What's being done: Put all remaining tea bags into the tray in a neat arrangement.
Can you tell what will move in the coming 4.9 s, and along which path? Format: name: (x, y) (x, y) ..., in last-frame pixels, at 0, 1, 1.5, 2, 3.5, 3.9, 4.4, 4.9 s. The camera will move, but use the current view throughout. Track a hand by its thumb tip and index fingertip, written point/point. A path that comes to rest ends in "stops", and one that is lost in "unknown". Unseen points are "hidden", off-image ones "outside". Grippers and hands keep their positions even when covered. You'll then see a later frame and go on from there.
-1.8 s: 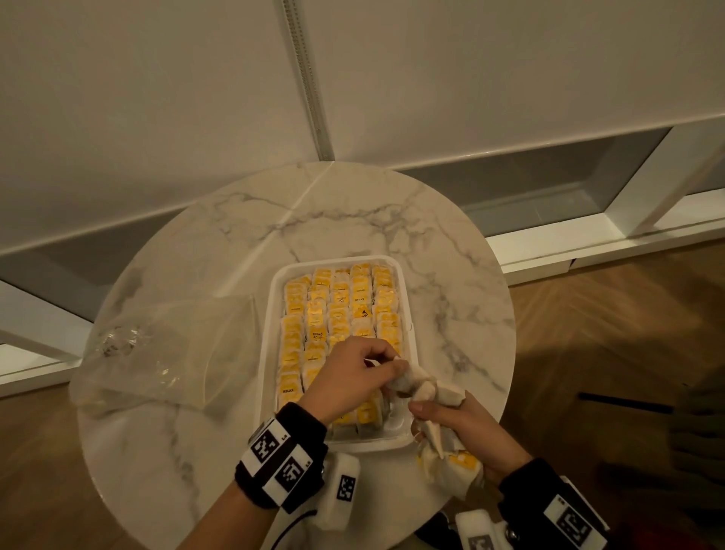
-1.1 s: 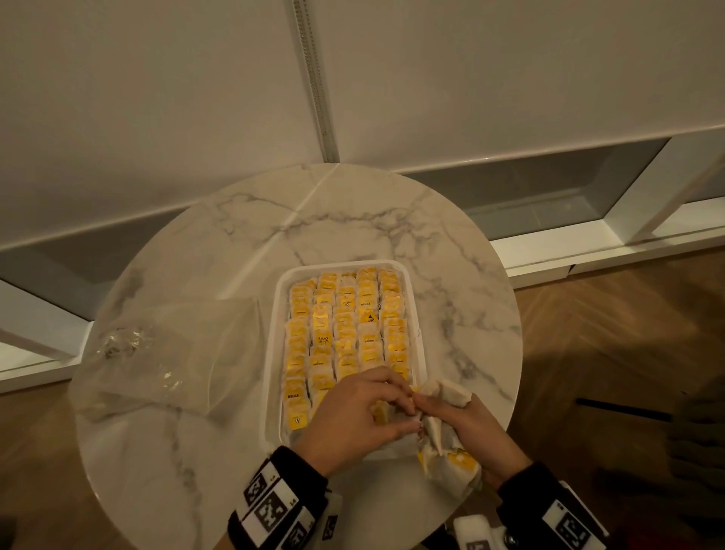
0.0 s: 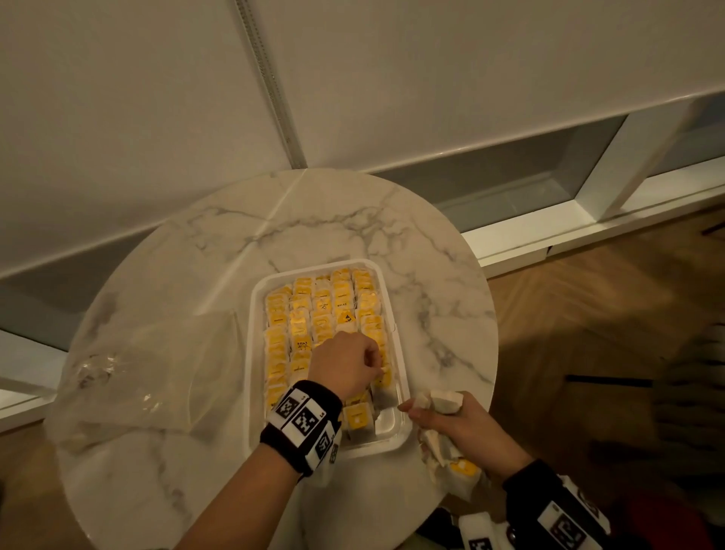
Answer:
bunch of tea bags: (447, 445) (445, 442) (427, 447) (404, 461) (446, 464) (446, 463) (444, 462) (440, 468)
tea bag with yellow tag: hidden hidden (402, 402) (370, 408) (386, 394) (393, 391) (390, 387) (389, 383)
left hand: (383, 365)/(377, 368) (391, 392)/(387, 383) (393, 396)/(397, 393) (356, 395)/(353, 401) (380, 379)/(377, 379) (385, 399)/(392, 397) (387, 386)/(384, 376) (424, 403)/(422, 394)
right hand: (412, 411)/(402, 405) (409, 411)/(400, 408) (387, 417)/(379, 414) (358, 432)/(350, 423) (407, 421)/(400, 425) (409, 424)/(399, 425) (410, 423)/(400, 427) (403, 432)/(397, 430)

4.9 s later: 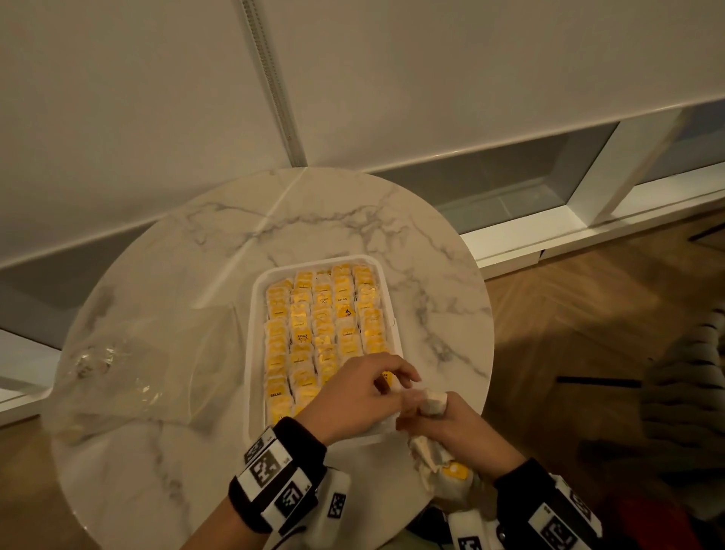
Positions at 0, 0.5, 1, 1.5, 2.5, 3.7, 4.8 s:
bunch of tea bags: (438, 456) (423, 457) (400, 444) (399, 425) (424, 439) (432, 450) (434, 451)
tea bag with yellow tag: (432, 403) (376, 382) (363, 398) (368, 422) (387, 410) (389, 408) hidden
left hand: (424, 392)/(421, 384) (369, 364)/(365, 367) (347, 377)/(352, 378) (365, 402)/(366, 406) (384, 395)/(383, 402) (384, 399)/(386, 392) (390, 401)/(389, 397)
right hand: (402, 422)/(397, 419) (380, 413)/(378, 413) (367, 400)/(369, 411) (376, 399)/(377, 410) (396, 430)/(392, 424) (402, 420)/(397, 421) (404, 416)/(396, 419)

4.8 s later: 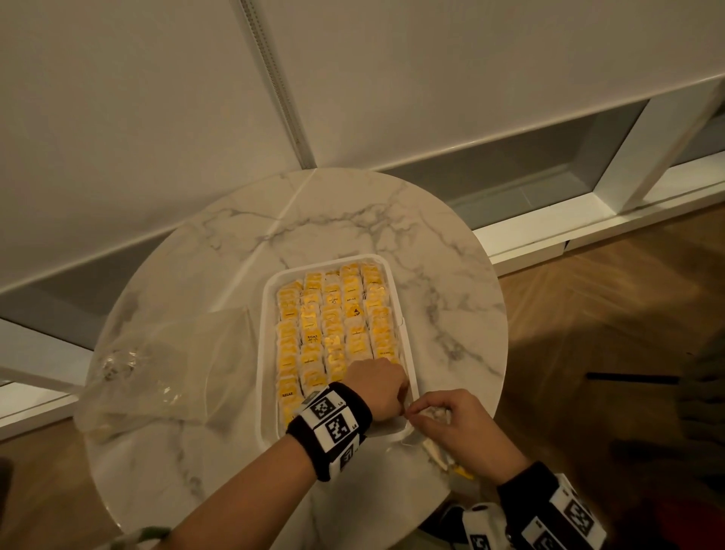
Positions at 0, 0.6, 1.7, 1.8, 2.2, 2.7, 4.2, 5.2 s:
bunch of tea bags: (443, 451) (448, 442) (306, 428) (299, 437) (258, 466) (244, 477) (266, 495) (250, 514)
tea bag with yellow tag: hidden hidden hidden hidden hidden (242, 453) (298, 419) hidden
tea bag with yellow tag: hidden hidden hidden hidden hidden hidden (269, 447) (257, 458)
left hand: (400, 401)/(399, 396) (435, 410)/(427, 401) (313, 383)/(334, 385) (304, 389)/(335, 393) (270, 427)/(293, 426) (251, 433)/(265, 435) (274, 442)/(292, 454) (263, 461)/(295, 459)
right hand: (412, 415)/(404, 419) (420, 374)/(407, 388) (287, 400)/(278, 404) (280, 418)/(269, 415) (247, 454)/(227, 429) (245, 469)/(249, 467) (291, 404)/(293, 409) (251, 445)/(262, 443)

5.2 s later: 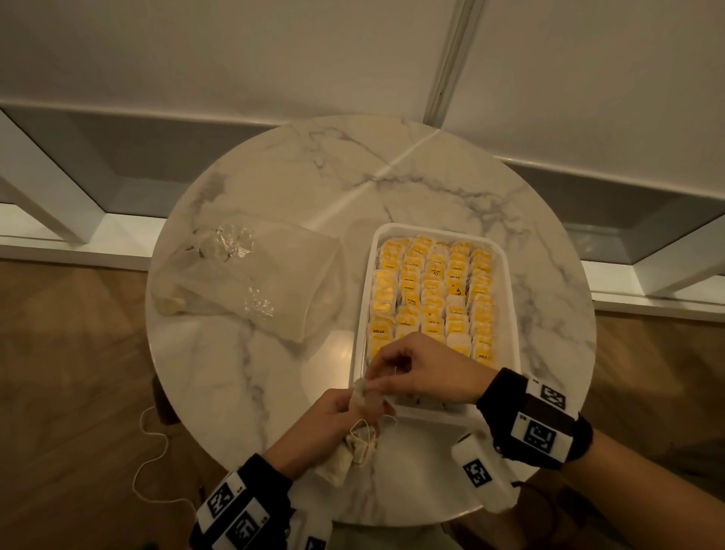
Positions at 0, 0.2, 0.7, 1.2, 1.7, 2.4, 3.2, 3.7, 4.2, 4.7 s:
bunch of tea bags: (350, 449) (348, 451) (354, 435) (350, 421) (344, 432) (345, 433) (336, 403) (356, 397) (365, 401) (375, 399)
tea bag with yellow tag: (365, 398) (375, 393) (386, 397) (387, 367) (381, 366) (380, 374) hidden hidden hidden hidden
tea bag with yellow tag: hidden hidden hidden hidden hidden hidden (347, 384) (387, 352) (401, 344) (412, 344)
left hand: (384, 406)/(394, 413) (386, 409)/(393, 415) (377, 392)/(377, 411) (365, 365)/(384, 397) (357, 386)/(379, 397) (360, 386)/(379, 398) (339, 351)/(368, 372) (356, 358)/(387, 369) (384, 353)/(393, 364) (405, 371)/(397, 371)
right hand: (366, 384)/(367, 386) (377, 377)/(378, 377) (381, 411)/(367, 386) (392, 357)/(383, 355) (384, 345)/(374, 345) (390, 370)/(384, 373) (348, 407)/(341, 376) (393, 355)/(382, 352) (401, 346)/(395, 337) (418, 325)/(414, 331)

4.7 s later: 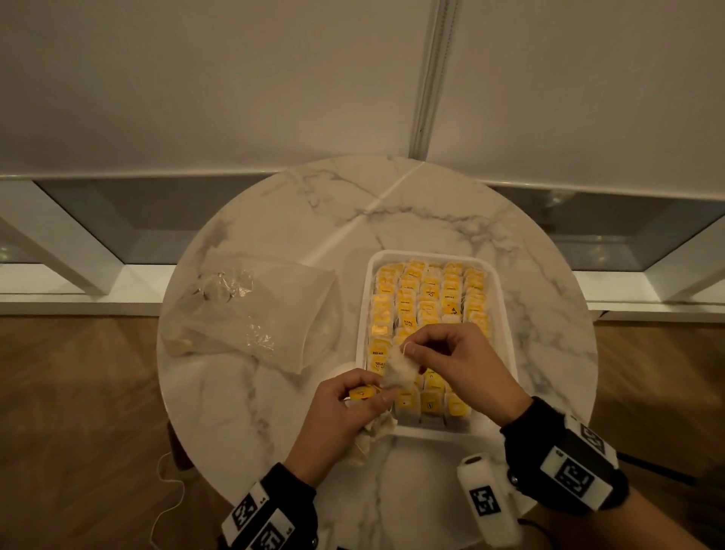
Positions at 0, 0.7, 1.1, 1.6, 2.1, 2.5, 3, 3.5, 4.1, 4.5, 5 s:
bunch of tea bags: (369, 423) (362, 389) (350, 387) (338, 417) (341, 418) stops
tea bag with yellow tag: (400, 366) (386, 372) (381, 389) (379, 403) (379, 415) (378, 418) (379, 400) (377, 412) (375, 405) stops
left hand: (397, 394)/(388, 395) (402, 377)/(399, 374) (376, 381)/(380, 378) (364, 412)/(368, 408) stops
right hand: (405, 348)/(402, 354) (398, 351)/(391, 363) (383, 380)/(388, 380) (375, 391)/(378, 387) (388, 395)/(386, 396) (381, 414)/(384, 421) (381, 378)/(379, 378) (391, 398)/(389, 405) (389, 398)/(382, 408) (423, 424)/(418, 435) (412, 410)/(407, 419)

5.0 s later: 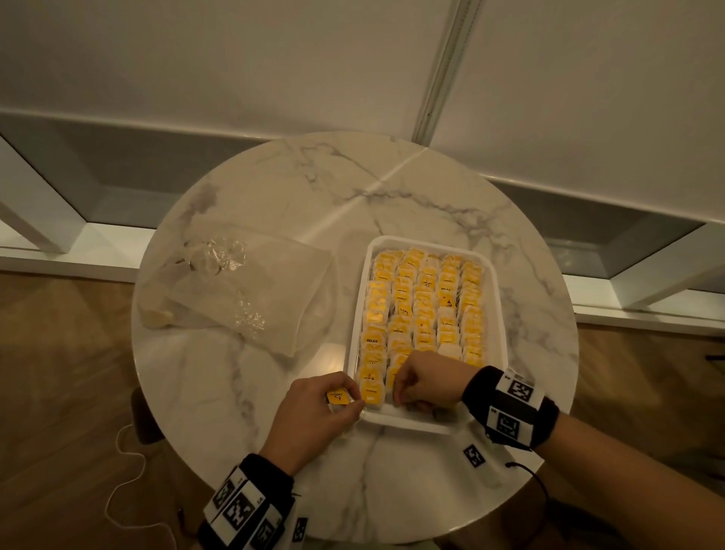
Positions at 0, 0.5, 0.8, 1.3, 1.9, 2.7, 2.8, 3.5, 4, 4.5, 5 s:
bunch of tea bags: (339, 399) (342, 390) (342, 387) (343, 385) (330, 407) (377, 404) (378, 405) (340, 398) (329, 408) (341, 397) (359, 400)
tea bag with yellow tag: hidden hidden hidden hidden hidden (417, 385) (417, 386) (410, 369) (392, 368) hidden hidden
tea bag with yellow tag: hidden hidden hidden hidden hidden hidden hidden hidden hidden (354, 374) (398, 361)
left hand: (364, 404)/(362, 399) (362, 400)/(365, 395) (364, 400)/(365, 395) (367, 400)/(360, 399) (335, 351)/(359, 369) (382, 375)/(414, 380) (381, 374)/(415, 380) (349, 363)/(366, 368) (336, 371)/(351, 376) (339, 354)/(367, 363) (367, 351)/(391, 365)
right hand: (402, 398)/(397, 407) (404, 374)/(395, 385) (402, 386)/(393, 395) (398, 368)/(389, 377) (385, 375)/(377, 379) (431, 367)/(420, 349) (435, 367)/(419, 354) (415, 359)/(409, 358) (394, 351)/(382, 354) (362, 352)/(367, 351) (409, 355)/(410, 358)

